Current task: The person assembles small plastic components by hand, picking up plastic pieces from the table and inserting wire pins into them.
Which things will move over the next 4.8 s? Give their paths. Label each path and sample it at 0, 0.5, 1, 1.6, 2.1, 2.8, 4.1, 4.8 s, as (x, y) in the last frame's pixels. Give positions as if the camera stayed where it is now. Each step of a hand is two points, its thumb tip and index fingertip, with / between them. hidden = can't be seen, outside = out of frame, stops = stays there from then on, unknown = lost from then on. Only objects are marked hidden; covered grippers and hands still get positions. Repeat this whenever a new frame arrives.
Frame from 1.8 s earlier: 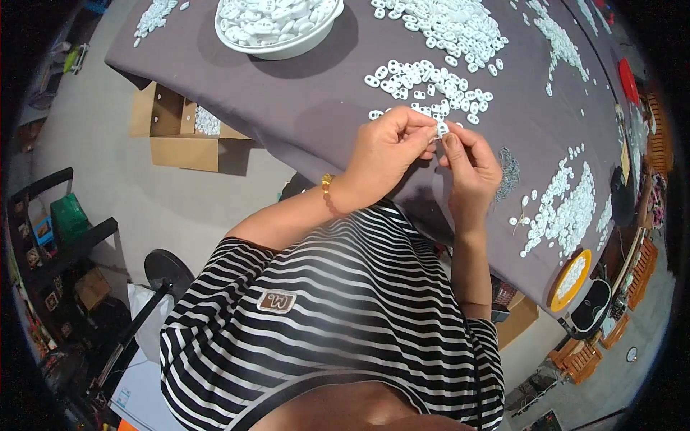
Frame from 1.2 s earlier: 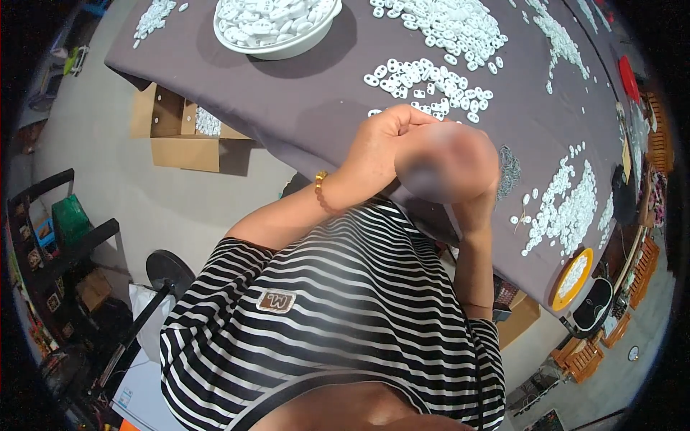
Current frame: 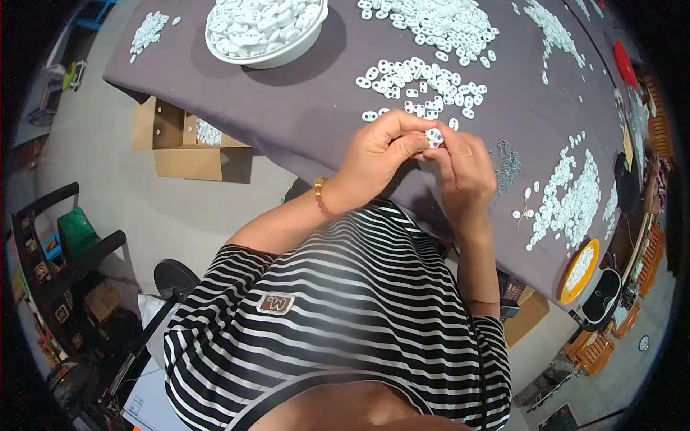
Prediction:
white oval plastic shell: (434, 138) (432, 136) (429, 139) (428, 133) (429, 134) (233, 1) hidden (198, 51)
left hand: (421, 139)/(432, 128) (419, 135)/(425, 127) (417, 136)/(425, 130) (416, 129)/(424, 121) (417, 134)/(425, 127) (239, 4)/outside outside (420, 95)/(420, 90)
right hand: (432, 147)/(438, 126) (427, 144)/(434, 125) (424, 146)/(432, 125) (424, 144)/(434, 120) (431, 141)/(428, 127) (454, 144)/(453, 127) (445, 151)/(443, 137) (445, 153)/(442, 137)

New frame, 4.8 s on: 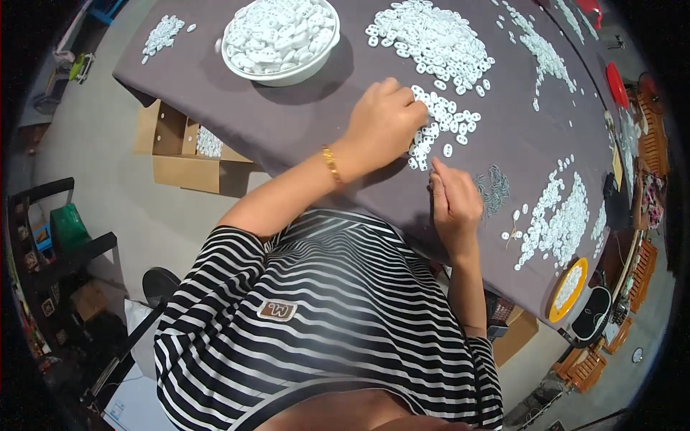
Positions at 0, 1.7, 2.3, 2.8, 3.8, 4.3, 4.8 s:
white oval plastic shell: (218, 46) (218, 46) (195, 59) (225, 31) hidden hidden hidden
left hand: (418, 121)/(418, 116) (227, 70)/(232, 67) (214, 54)/(213, 56) (244, 29)/(239, 24) (426, 173)/(429, 174) (423, 172)/(428, 179) (421, 178)/(422, 179)
right hand: (438, 177)/(436, 162) (454, 178)/(454, 165) (452, 176)/(452, 165) (455, 180)/(455, 167) (433, 187)/(438, 179) (441, 180)/(433, 192) (441, 192)/(429, 193)

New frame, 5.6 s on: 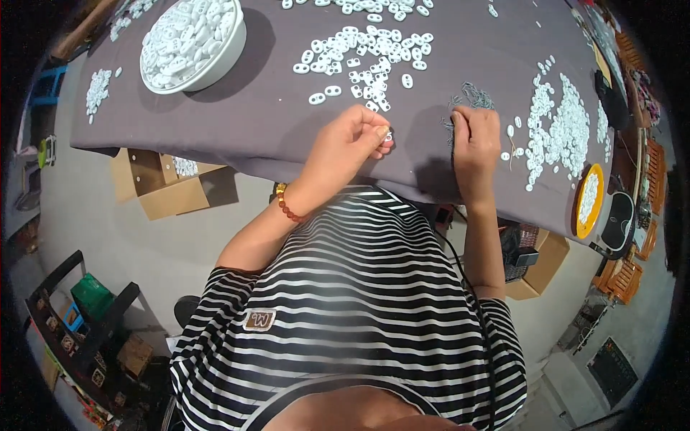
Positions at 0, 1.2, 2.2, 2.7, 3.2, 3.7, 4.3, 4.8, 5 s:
small white plastic insert: (388, 137) (389, 129) (392, 126) (394, 126) (394, 128) (393, 130) (361, 110) (363, 116) (365, 117)
left hand: (380, 127)/(384, 128) (381, 124)/(387, 121) (382, 127)/(383, 119) (383, 122)/(389, 117) (386, 125)/(390, 119) (384, 126)/(389, 123) (353, 111)/(357, 107) (356, 119)/(357, 114) (358, 122)/(358, 114)
right hand: (458, 116)/(459, 110) (447, 108)/(450, 106) (401, 117)/(404, 119) (407, 119)/(406, 117) (408, 120)/(406, 123) (403, 123)/(402, 128) (417, 84)/(392, 62) (405, 45)/(404, 35) (405, 46)/(411, 38)

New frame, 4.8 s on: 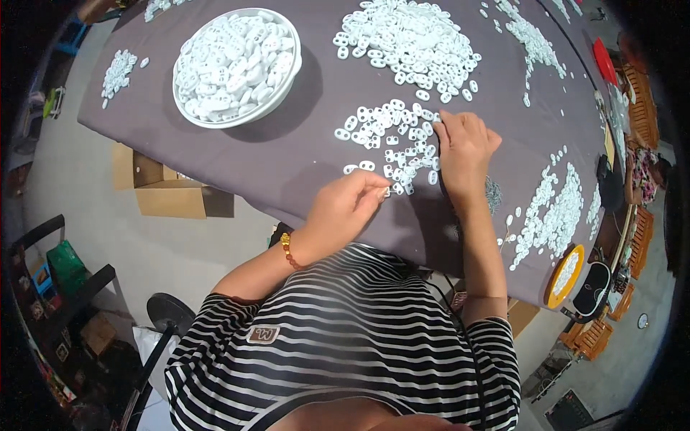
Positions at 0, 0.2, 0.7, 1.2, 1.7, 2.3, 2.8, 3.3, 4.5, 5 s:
small white plastic insert: (387, 191) (388, 191) (390, 191) (409, 190) (410, 193) (412, 190) (412, 188) hidden hidden hidden
white oval plastic shell: (437, 117) (439, 123) (446, 164) (431, 185) (430, 184) (426, 183) (420, 181) (415, 190) (413, 196) (414, 197)
left hand: (380, 192)/(381, 186) (381, 196)/(382, 186) (384, 189)/(386, 184) (401, 188)/(404, 180) (404, 191)/(407, 182) (404, 191)/(407, 182) (405, 188)/(408, 181) (408, 183)/(412, 181) (401, 199)/(413, 186) (403, 196)/(411, 186)
right hand: (440, 124)/(442, 114) (440, 126)/(448, 119) (454, 164)/(434, 157) (438, 189)/(429, 173) (437, 190)/(432, 176) (433, 189)/(429, 176) (427, 188)/(423, 176) (425, 193)/(425, 177) (406, 206)/(419, 188) (403, 206)/(416, 189)

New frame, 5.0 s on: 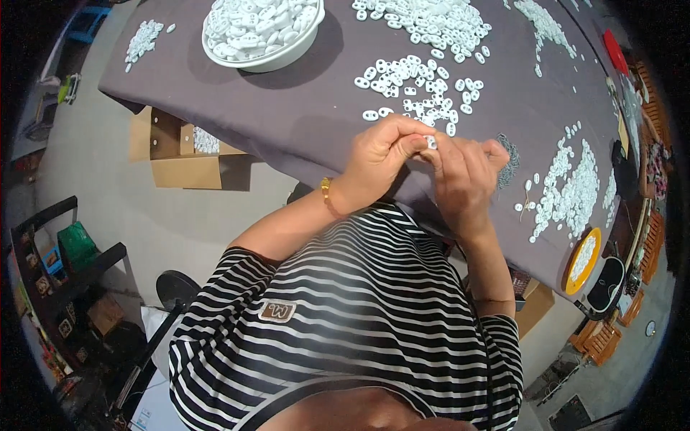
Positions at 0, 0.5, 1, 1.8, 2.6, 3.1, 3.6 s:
white oval plastic shell: (431, 142) (362, 58) outside hidden hidden hidden hidden
left hand: (420, 141)/(429, 132) (351, 68)/(350, 55) (248, 5)/outside (367, 92)/(373, 88) (395, 104)/(391, 99) (433, 158)/(434, 152) (429, 161)/(434, 153)
right hand: (421, 153)/(433, 133) (451, 147)/(452, 129) (455, 152)/(453, 140) (438, 155)/(436, 142) (513, 173)/(516, 161) (478, 180)/(480, 167) (485, 174)/(486, 164)

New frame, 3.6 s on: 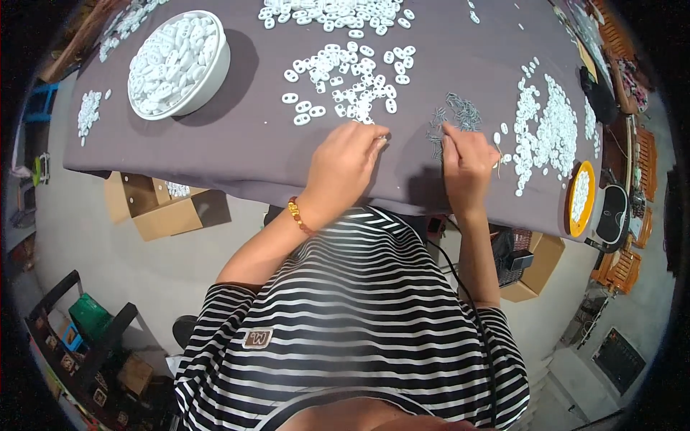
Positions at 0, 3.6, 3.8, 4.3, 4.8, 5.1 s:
left hand: (381, 145)/(382, 135) (103, 293)/(110, 279) (357, 163)/(365, 141) (375, 146)/(380, 135) (375, 143)/(373, 138) (368, 132)/(374, 136)
right hand: (448, 141)/(445, 129) (519, 169)/(519, 161) (464, 163)/(464, 160) (455, 167)/(456, 158) (463, 159)/(466, 157) (427, 138)/(430, 139)

